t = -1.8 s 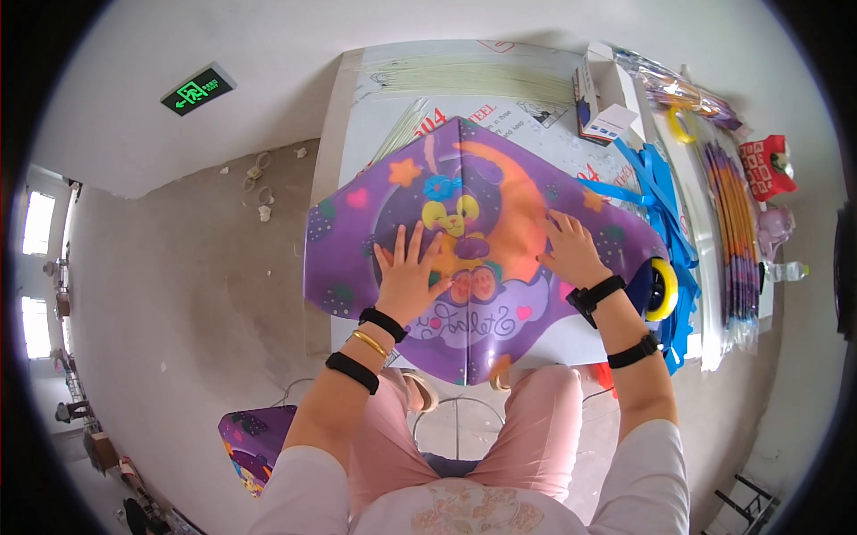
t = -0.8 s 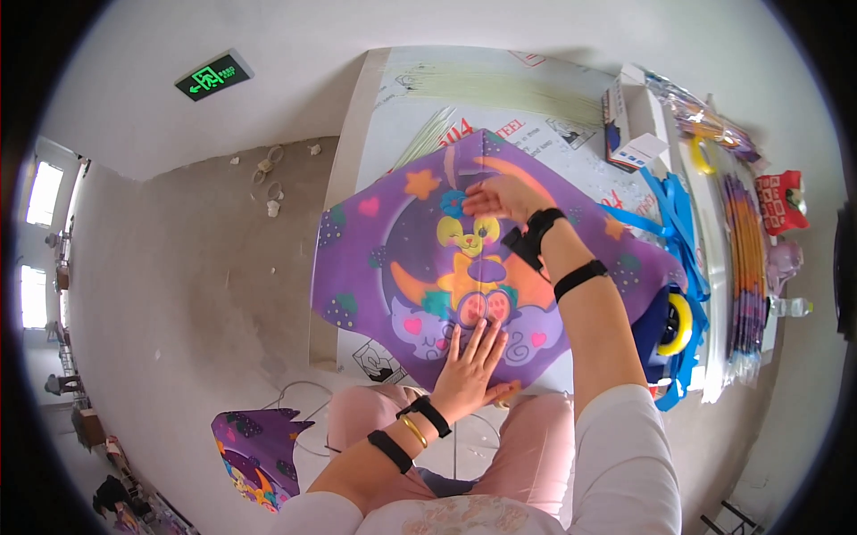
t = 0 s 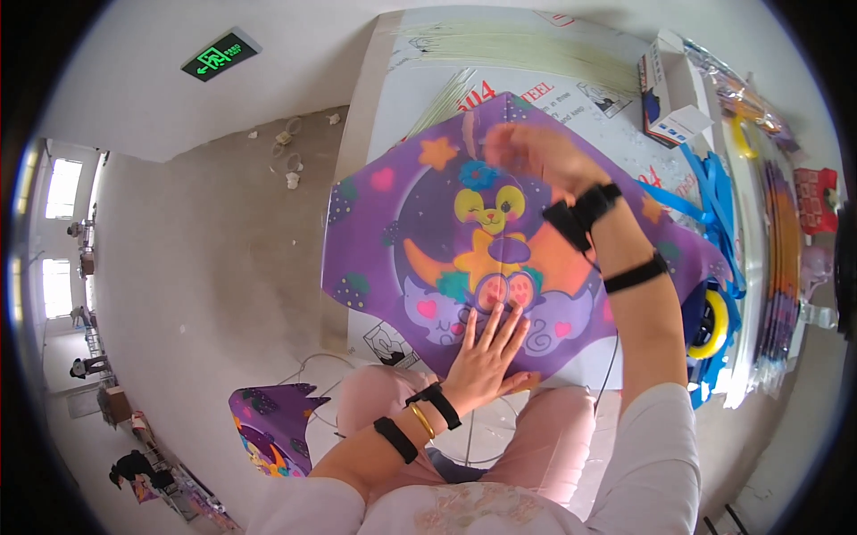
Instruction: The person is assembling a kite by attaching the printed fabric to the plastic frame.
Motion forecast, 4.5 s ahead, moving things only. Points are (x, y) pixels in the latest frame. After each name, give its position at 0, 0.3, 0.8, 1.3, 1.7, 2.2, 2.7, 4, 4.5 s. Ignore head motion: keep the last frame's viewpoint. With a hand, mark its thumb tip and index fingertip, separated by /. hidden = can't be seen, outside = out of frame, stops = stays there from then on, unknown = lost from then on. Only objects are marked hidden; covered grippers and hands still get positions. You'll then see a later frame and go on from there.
purple printed kite sheet: (503, 241) (520, 234) (550, 210) (530, 232) (533, 249) (526, 250) (512, 226) stops
purple printed kite sheet: (270, 431) (270, 431) (270, 431) (279, 456) (285, 454) (281, 457) (291, 453) (233, 415) (387, 467)
left hand: (529, 374)/(525, 321) (518, 404)/(515, 357) outside/(377, 519) (298, 501)/(281, 496) (291, 498)/(289, 496) (279, 504)/(277, 504) (263, 510)/(263, 511) outside outside
right hand: (514, 133)/(493, 137) (505, 256)/(491, 268) (496, 356)/(490, 342) (431, 511)/(426, 496) (412, 530)/(408, 521) outside/(396, 529) outside outside outside

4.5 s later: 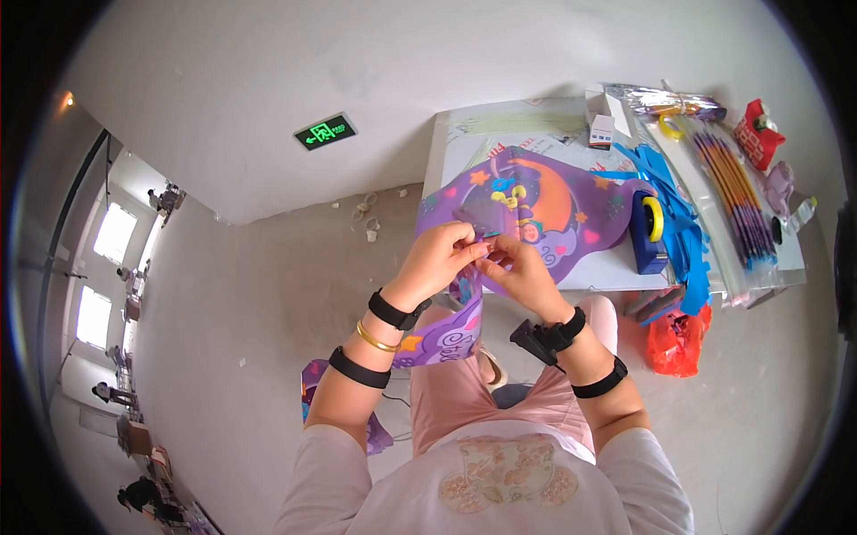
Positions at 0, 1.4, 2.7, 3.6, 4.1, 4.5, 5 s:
purple printed kite sheet: (462, 288) (511, 201) (508, 180) (506, 172) (505, 176) (497, 177) (504, 184)
left hand: (483, 249)/(461, 252) (472, 216)/(473, 205) (417, 222)/(416, 219) (527, 249)/(526, 225) (524, 242)/(526, 219) (521, 249)/(519, 220) unknown
right hand: (481, 261)/(479, 250) (548, 216)/(557, 195) (623, 192)/(622, 191) (611, 202)/(613, 215) (561, 178)/(562, 180) (504, 184)/(500, 188) (505, 157)/(500, 160)

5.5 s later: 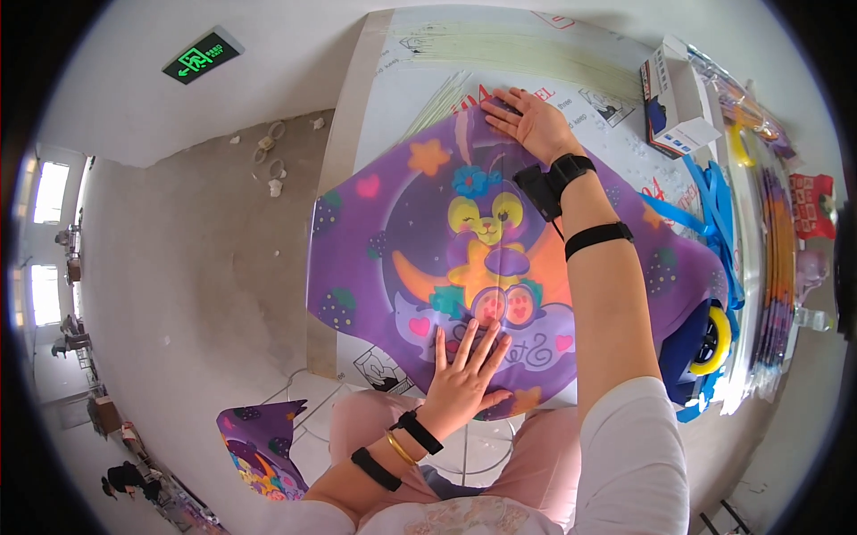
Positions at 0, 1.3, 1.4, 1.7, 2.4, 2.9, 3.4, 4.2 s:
purple printed kite sheet: (499, 261) (491, 252) (492, 253) (481, 248) (498, 269) (483, 266) (509, 281) (504, 289)
purple printed kite sheet: (261, 451) (261, 451) (261, 451) (261, 451) (261, 451) (261, 451) (261, 451) (273, 478)
right hand: (522, 91)/(506, 89) (497, 428)/(482, 424) (496, 434)/(481, 431) (506, 459)/(502, 447) (500, 474)/(490, 471) (516, 480)/(500, 475) (491, 488)/(492, 483) outside

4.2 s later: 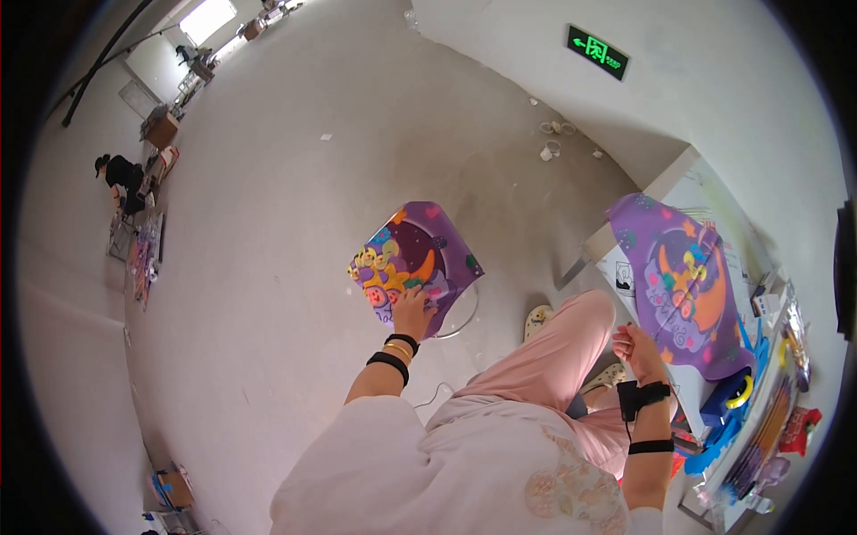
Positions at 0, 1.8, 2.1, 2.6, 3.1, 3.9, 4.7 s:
purple printed kite sheet: (410, 265) (410, 263) (408, 262) (405, 269) (408, 266) (394, 264) (461, 245)
left hand: (432, 310)/(426, 294) (437, 306)/(434, 303) (435, 304)/(430, 302) (434, 303)/(426, 301) (421, 287)/(420, 285) (314, 227)/(316, 230) (509, 217)/(508, 207)
right hand: (632, 326)/(620, 330) (620, 322)/(610, 325) (575, 303)/(564, 310) (453, 324)/(452, 317) (436, 306)/(428, 301) (435, 303)/(425, 295) (547, 295)/(539, 272)

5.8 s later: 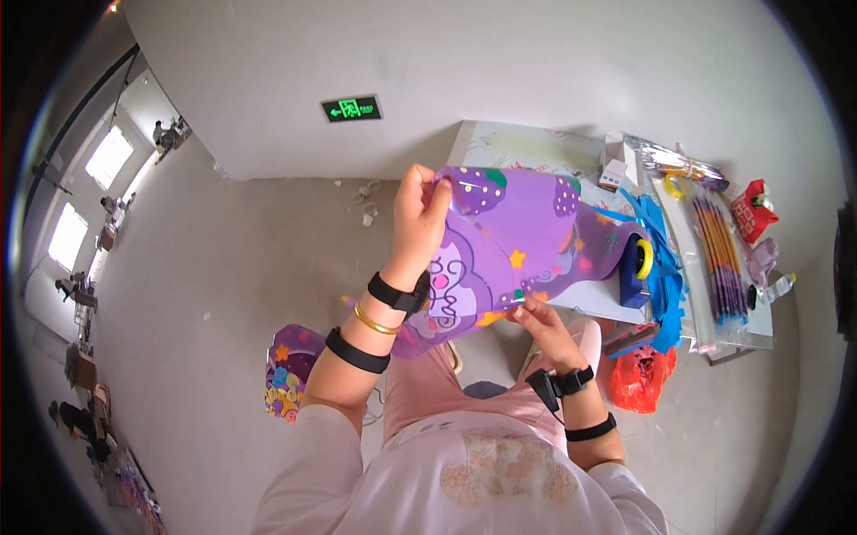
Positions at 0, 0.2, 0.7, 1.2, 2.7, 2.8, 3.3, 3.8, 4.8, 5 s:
purple printed kite sheet: (485, 257) (459, 231) (416, 157) (402, 189) (358, 334) (367, 324) (498, 225) (538, 203) (528, 202) (525, 206)
left hand: (446, 179)/(439, 188) (417, 140)/(409, 149) (302, 97)/(315, 93) (321, 189)/(333, 181) (302, 311)/(299, 296) (311, 300)/(308, 283) (368, 264)/(373, 258) (435, 210)/(440, 210) (511, 207)/(512, 189) (523, 218)/(522, 201)
right hand: (513, 314)/(502, 304) (470, 314)/(460, 297) (466, 284)/(445, 299) (532, 210)/(528, 210) (479, 355)/(471, 362) (471, 349)/(468, 352) (595, 241)/(593, 232) (615, 229)/(614, 226) (586, 213)/(588, 230) (587, 229)/(595, 229)

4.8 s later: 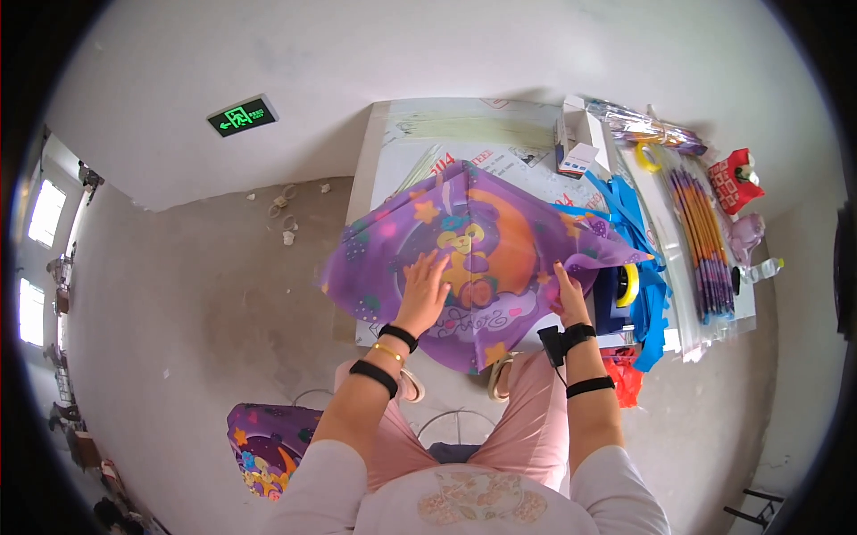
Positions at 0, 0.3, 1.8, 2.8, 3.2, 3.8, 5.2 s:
purple printed kite sheet: (470, 263) (467, 258) (474, 249) (463, 256) (467, 246) (478, 248) (465, 270)
left hand: (445, 285)/(443, 257) (465, 280)/(461, 251) (489, 265)/(486, 233) (487, 336)/(481, 303) (487, 325)/(480, 293) unknown
right hand: (557, 266)/(557, 277) (557, 279)/(567, 272) (581, 280)/(579, 281) (458, 281)/(450, 285) (465, 197)/(458, 203) (478, 145)/(472, 139) (471, 373)/(459, 373)

